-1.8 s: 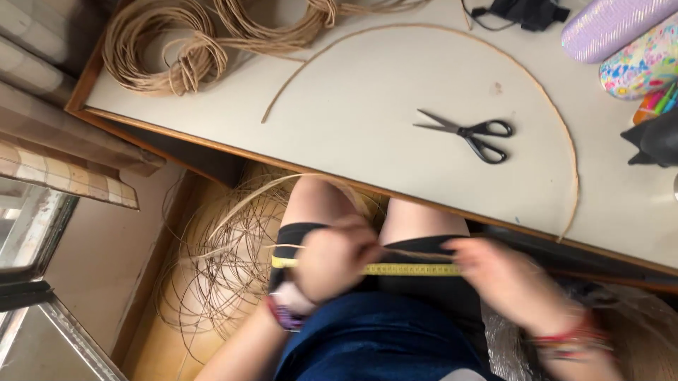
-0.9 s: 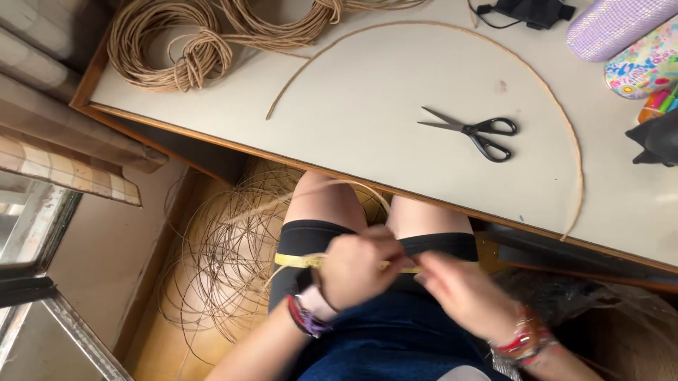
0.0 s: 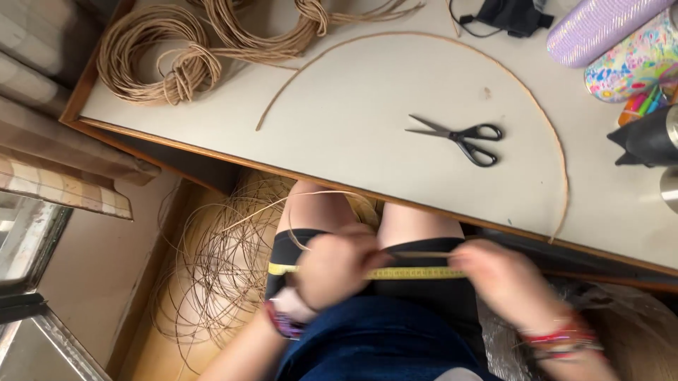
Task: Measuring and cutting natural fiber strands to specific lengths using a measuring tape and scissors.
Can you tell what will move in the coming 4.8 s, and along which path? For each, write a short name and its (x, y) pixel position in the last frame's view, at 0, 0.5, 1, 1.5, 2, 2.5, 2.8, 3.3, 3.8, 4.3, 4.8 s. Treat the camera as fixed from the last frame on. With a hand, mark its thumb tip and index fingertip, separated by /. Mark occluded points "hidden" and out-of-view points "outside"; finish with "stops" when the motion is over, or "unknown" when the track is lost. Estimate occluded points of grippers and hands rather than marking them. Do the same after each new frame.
black-handled scissors: (456, 135) (456, 135) (456, 135) (456, 135) (456, 135) (456, 135) (456, 135) (456, 135) (460, 138) (449, 162) (393, 161)
tan fiber strand: (413, 254) (416, 251) (407, 233) (356, 199) (439, 178) (437, 124) (409, 93) (467, 93) (482, 38) (460, 24) (465, 28)
left hand: (388, 258)/(382, 259) (373, 250)/(366, 254) (339, 225)/(334, 234) (396, 289)/(381, 292) (336, 215)/(337, 204) (366, 227)/(377, 227) (335, 212)/(346, 211) (368, 215)/(372, 225) (353, 180)/(363, 193) (351, 164)/(365, 169) (373, 163)/(382, 174)
right hand: (462, 267)/(455, 275) (473, 268)/(465, 272) (450, 257)/(441, 249) (405, 253)/(382, 249) (540, 194)/(536, 202) (425, 224)/(410, 232) (476, 199)/(496, 182) (398, 182)/(386, 173) (493, 159)/(485, 134) (464, 184)/(453, 159) (390, 192)/(390, 180)

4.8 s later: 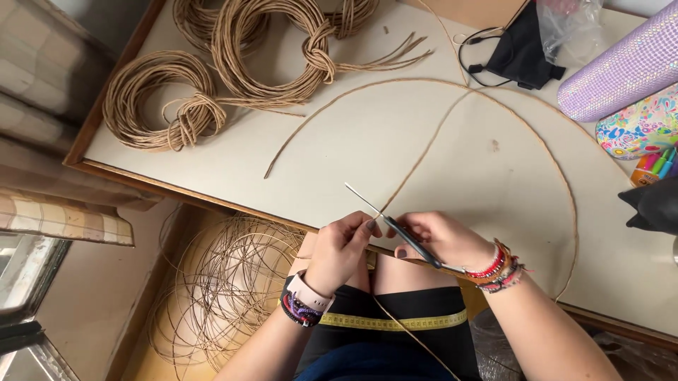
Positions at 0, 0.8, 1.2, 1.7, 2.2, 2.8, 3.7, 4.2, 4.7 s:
black-handled scissors: (394, 225) (437, 159) (437, 159) (437, 159) (431, 188) (421, 221) (421, 169) (425, 140) (425, 140)
tan fiber strand: hidden (430, 207) (462, 206) (490, 152) (465, 129) (466, 112) (488, 105) stops
tan fiber strand: hidden hidden hidden hidden hidden hidden (368, 209) (426, 170) (401, 203)
left hand: (374, 223)/(382, 234) (335, 246)/(345, 257) (380, 252)/(389, 258) (359, 249)/(367, 253) (337, 224)/(353, 233) (348, 219)/(362, 227) (365, 222)/(376, 225) (359, 240)/(365, 249) (353, 237)/(359, 247)
right hand: (390, 254)/(390, 238) (475, 197)/(471, 187) (406, 228)/(388, 227) (422, 189)/(411, 191) (458, 190)/(434, 170) (436, 248)/(426, 225) (432, 203)/(434, 171) (492, 170)/(488, 173) (431, 184)/(423, 187)

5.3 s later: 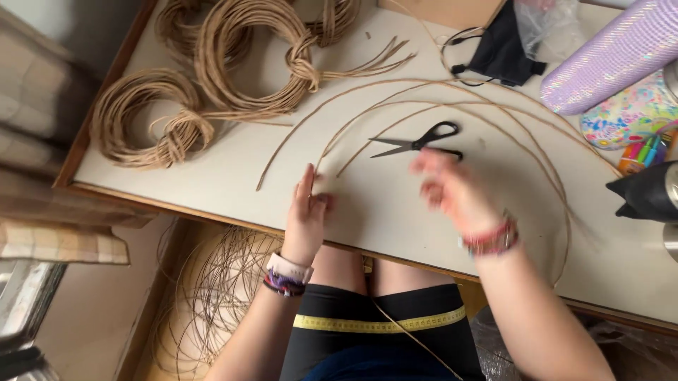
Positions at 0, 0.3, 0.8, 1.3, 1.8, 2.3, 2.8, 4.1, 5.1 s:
yellow measuring tape: (371, 327) (371, 327) (408, 319) (284, 323) (341, 344) (378, 339) (375, 355) (350, 328) (362, 345)
long tan fiber strand: (418, 342) (418, 342) (412, 323) (360, 326) (352, 292) (394, 322) (380, 344) (344, 322) (383, 349)
left hand: (325, 201)/(314, 167) (359, 252)/(363, 237) (402, 324)/(407, 311) (362, 325)/(353, 320) (336, 339)/(331, 339) (366, 332)/(377, 330) (372, 343)/(371, 341) (337, 317)/(334, 316) (352, 318)/(339, 307)
right hand: (436, 167)/(422, 159) (441, 285)/(429, 273) (423, 331)/(423, 326) (371, 326)/(368, 323) (385, 309)/(388, 312) (428, 336)/(413, 331) (413, 341)/(407, 347) (386, 323)/(379, 319) (408, 343)/(400, 348)

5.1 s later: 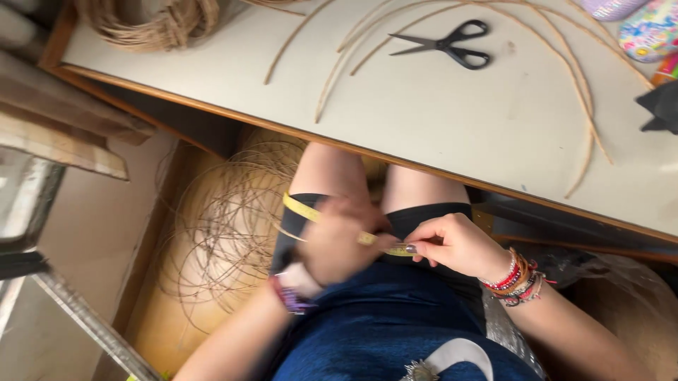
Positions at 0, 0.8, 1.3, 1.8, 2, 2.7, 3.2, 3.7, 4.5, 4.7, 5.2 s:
yellow measuring tape: (371, 241) (374, 249) (400, 242) (412, 255) (453, 256) (442, 245) (431, 241) (416, 254) stops
long tan fiber strand: (392, 244) (364, 267) (399, 247) (404, 255) (441, 259) (428, 253) (419, 246) (450, 225) (426, 214) (454, 243) (439, 225)
left hand: (361, 221)/(347, 210) (341, 230)/(322, 208) (347, 238)/(341, 252) (403, 242)/(395, 220) (442, 259)/(431, 265) (383, 247)/(375, 257) (383, 245)/(378, 250) (449, 235)/(447, 239) (322, 158)/(312, 148) (444, 238)/(448, 185) (387, 244)/(385, 188)
right hand: (415, 248)/(407, 252) (455, 262)/(448, 266) (489, 257)/(479, 259) (465, 263)/(460, 264) (457, 262)/(451, 262) (490, 261)/(480, 260) (470, 254)/(462, 251) (460, 232)/(451, 230) (524, 246)/(507, 253) (474, 250)/(472, 262) (522, 247)/(508, 250)

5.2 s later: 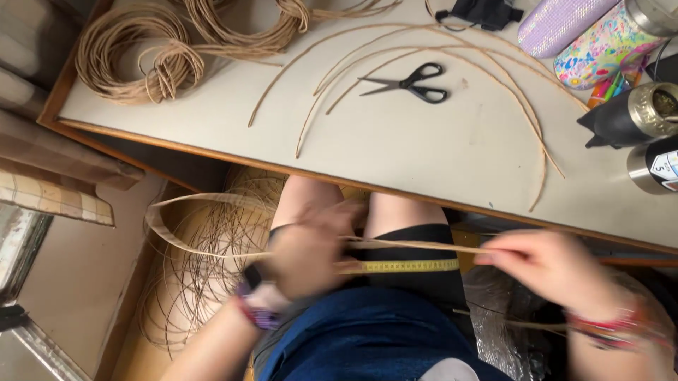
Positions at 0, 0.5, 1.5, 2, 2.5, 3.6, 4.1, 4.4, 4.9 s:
long tan fiber strand: (413, 244) (432, 225) (409, 230) (401, 200) (389, 211) (404, 208) (382, 215) (366, 224) (356, 206)
left hand: (366, 266)/(361, 213) (314, 227)/(306, 217) (398, 239)/(396, 240) (395, 201)/(415, 216) (251, 150)/(260, 152) (335, 222)/(329, 217) (271, 206)/(272, 226) (234, 203)/(239, 225) (232, 206)/(238, 210)
right hand: (490, 259)/(479, 264) (500, 252)/(487, 257) (434, 228)/(426, 246) (408, 219)/(400, 203) (476, 234)/(479, 248) (483, 230)/(482, 241) (495, 234)/(493, 239) (481, 235)/(483, 245) (479, 230)/(477, 234)

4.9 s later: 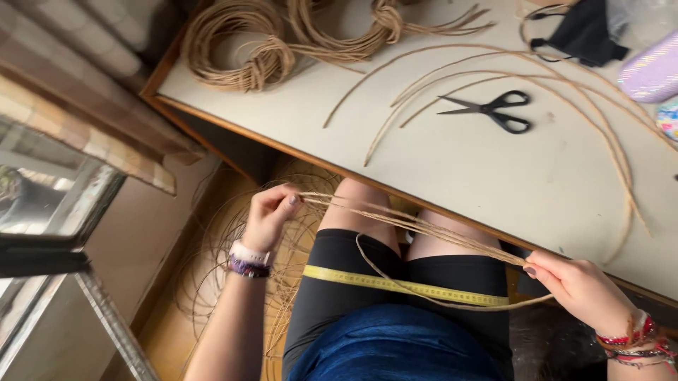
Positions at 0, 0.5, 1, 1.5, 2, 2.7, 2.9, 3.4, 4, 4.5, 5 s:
yellow measuring tape: (405, 287) (405, 287) (405, 287) (405, 287) (405, 287) (306, 263) (405, 287) (465, 301) (441, 284) (453, 293) (440, 270)
long tan fiber strand: (413, 223) (452, 272) (330, 263) (435, 264) (399, 246) (376, 245) (381, 229) (408, 230) (407, 231) (389, 231) (388, 241)
left hand: (297, 202)/(300, 206) (441, 272)/(431, 266) (440, 300)/(449, 244) (417, 284)/(424, 228) (372, 251)/(372, 248) (375, 271)/(373, 265) (402, 280)/(394, 277) (443, 289)/(441, 291) (407, 280)/(406, 281) (443, 293)/(446, 292) (445, 273)/(446, 273)
right hand: (538, 271)/(535, 276) (467, 281)/(471, 282) (455, 286)/(468, 292) (458, 276)/(464, 279) (420, 248)/(414, 259) (402, 254)/(396, 256) (454, 272)/(450, 277) (498, 295)/(483, 298) (477, 276)/(460, 270) (462, 279)/(451, 279) (450, 267)/(438, 256)

